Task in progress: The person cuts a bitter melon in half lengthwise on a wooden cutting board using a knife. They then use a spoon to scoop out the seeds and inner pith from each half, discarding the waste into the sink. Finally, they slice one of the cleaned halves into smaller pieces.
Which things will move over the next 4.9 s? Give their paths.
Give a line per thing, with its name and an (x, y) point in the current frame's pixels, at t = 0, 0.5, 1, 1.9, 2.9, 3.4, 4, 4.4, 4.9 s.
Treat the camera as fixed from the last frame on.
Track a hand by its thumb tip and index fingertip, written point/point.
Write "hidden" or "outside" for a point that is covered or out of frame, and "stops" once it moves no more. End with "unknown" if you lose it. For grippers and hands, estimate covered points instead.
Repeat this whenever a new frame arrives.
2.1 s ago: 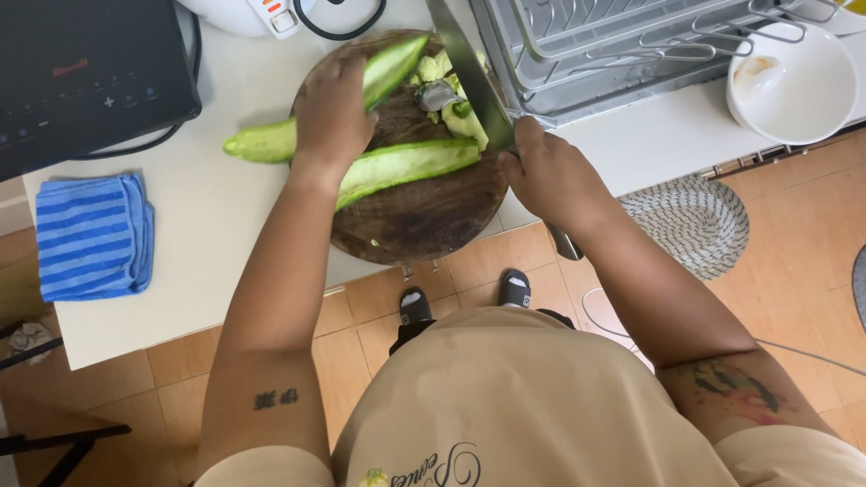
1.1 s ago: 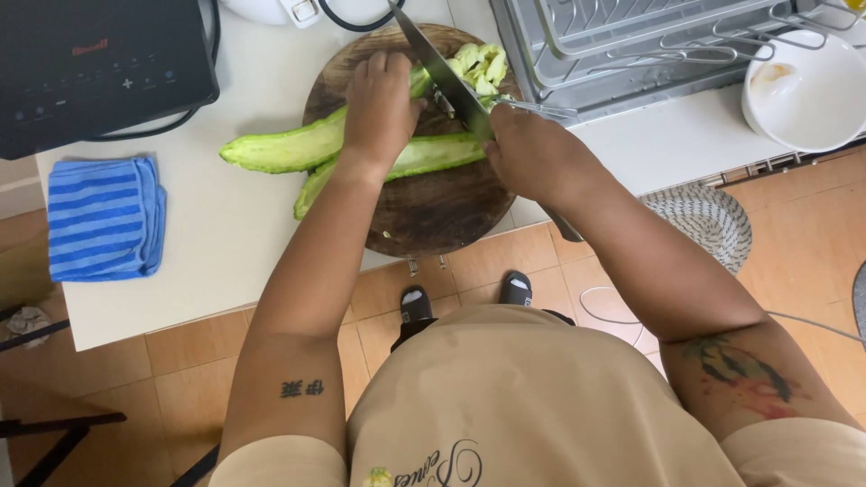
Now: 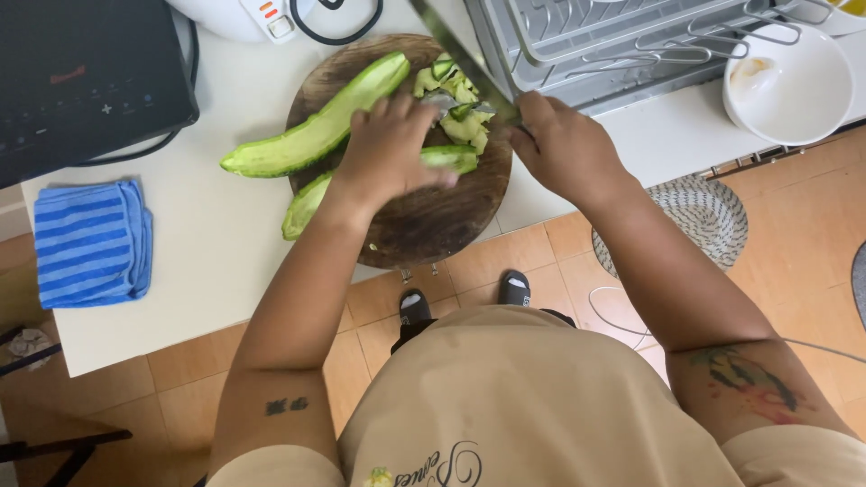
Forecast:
bitter melon half: (379, 173) (344, 132) (343, 106) (341, 119) stops
steel chef's knife: (484, 84) (465, 170) (456, 180) (468, 177) stops
metal spoon: (467, 106) (467, 106) (467, 106) (511, 97) (670, 118) (682, 148) (629, 145) (595, 150) (776, 145)
pile of melon pith and scraps: (457, 103) (457, 103) (457, 103) (475, 89) (458, 84) (458, 84) (472, 109) (476, 112) (476, 92)
left hand: (457, 181)/(443, 101) (382, 164)/(366, 97) (375, 99)/(367, 40) (482, 137)/(471, 69) (575, 147)/(565, 96) (564, 123)/(562, 129) (490, 111)/(479, 48) (487, 134)/(481, 68) (482, 108)/(478, 76)
right hand: (514, 131)/(531, 110) (500, 199)/(493, 176) (503, 192)/(486, 180) (526, 126)/(527, 124) (634, 182)/(637, 181) (645, 209)/(646, 213) (616, 206)/(610, 207) (595, 210)/(589, 211) (672, 209)/(667, 208)

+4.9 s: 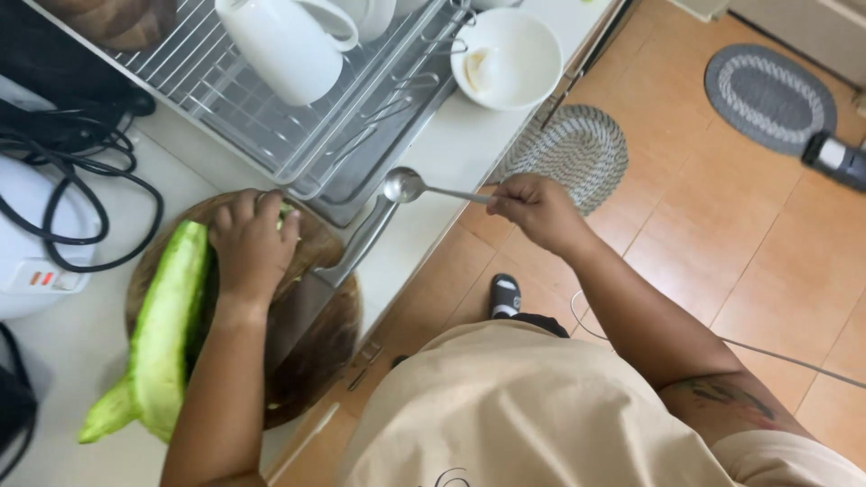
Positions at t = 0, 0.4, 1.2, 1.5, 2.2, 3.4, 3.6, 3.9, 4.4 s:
metal spoon: (441, 191) (406, 197) (334, 257) (341, 255) (524, 208) outside outside outside outside
pile of melon pith and scraps: (284, 212) (285, 218) (288, 230) (337, 212) (469, 163) outside outside outside outside
left hand: (301, 218)/(281, 196) (285, 212)/(276, 204) (305, 220)/(295, 208) (312, 225)/(307, 211) (470, 113)/(475, 124) outside outside outside outside
right hand: (496, 202)/(494, 203) (458, 194)/(454, 198) (381, 247)/(373, 241) (404, 245)/(395, 239) (572, 226)/(558, 216) outside outside outside outside

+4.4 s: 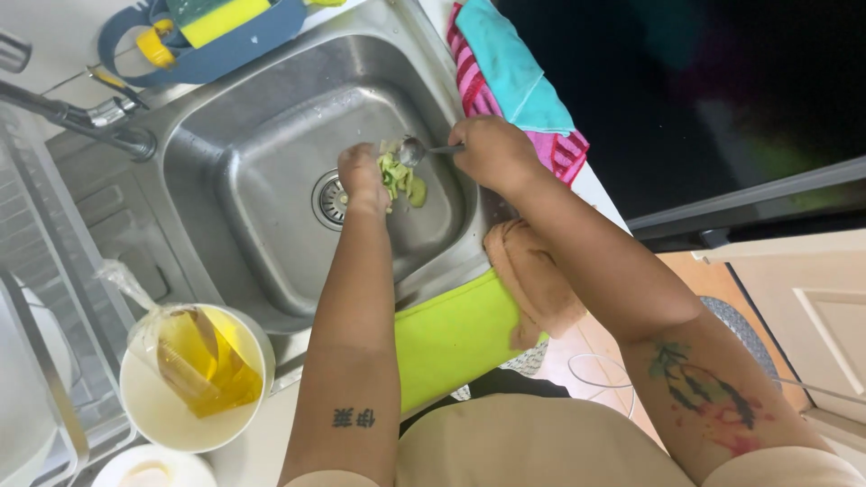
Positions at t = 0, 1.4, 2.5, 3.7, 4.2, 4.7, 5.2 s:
metal spoon: (433, 150) (332, 249) (258, 377) hidden hidden hidden hidden
left hand: (370, 146)/(367, 144) (372, 231)/(362, 231) (360, 335)/(354, 319) outside outside outside outside
right hand: (463, 157)/(455, 144) (406, 212)/(401, 203) (283, 376)/(296, 373) outside outside outside outside

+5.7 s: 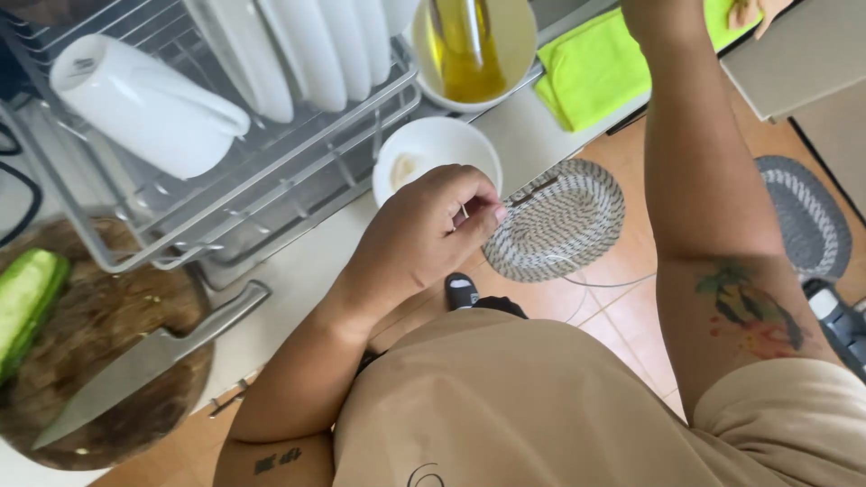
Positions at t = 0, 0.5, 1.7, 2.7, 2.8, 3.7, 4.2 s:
bitter melon half: (23, 300) (23, 300) (37, 337) (87, 373) (88, 377) (98, 377) (91, 381)
steel chef's knife: (152, 357) (152, 357) (207, 319) (250, 251) (236, 252) (216, 285) (210, 277)
left hand: (505, 212)/(494, 205) (482, 179)/(472, 173) (5, 375)/outside (122, 385)/(82, 382) (128, 384)/(83, 378) (167, 315)/(139, 298) (164, 314)/(136, 298)

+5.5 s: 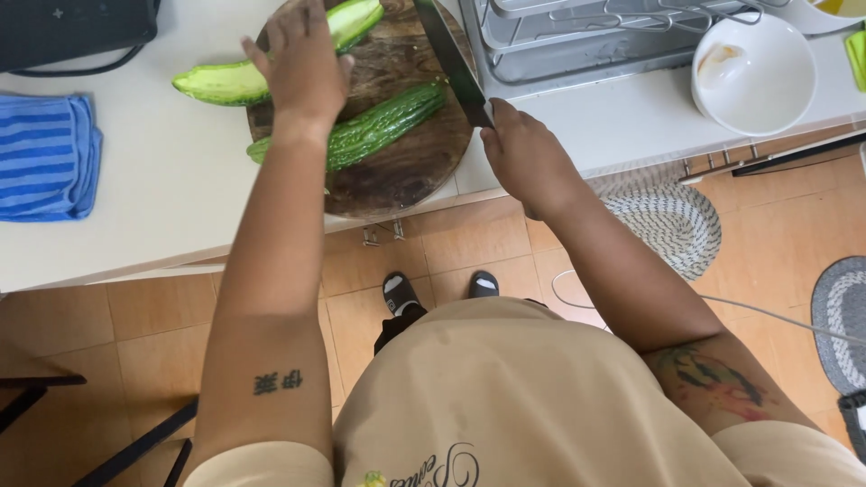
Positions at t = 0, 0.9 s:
bitter melon half: (277, 70) (313, 69)
left hand: (348, 57)/outside (356, 57)/(375, 46)
right hand: (486, 129)/(496, 117) (473, 122)/(482, 95)

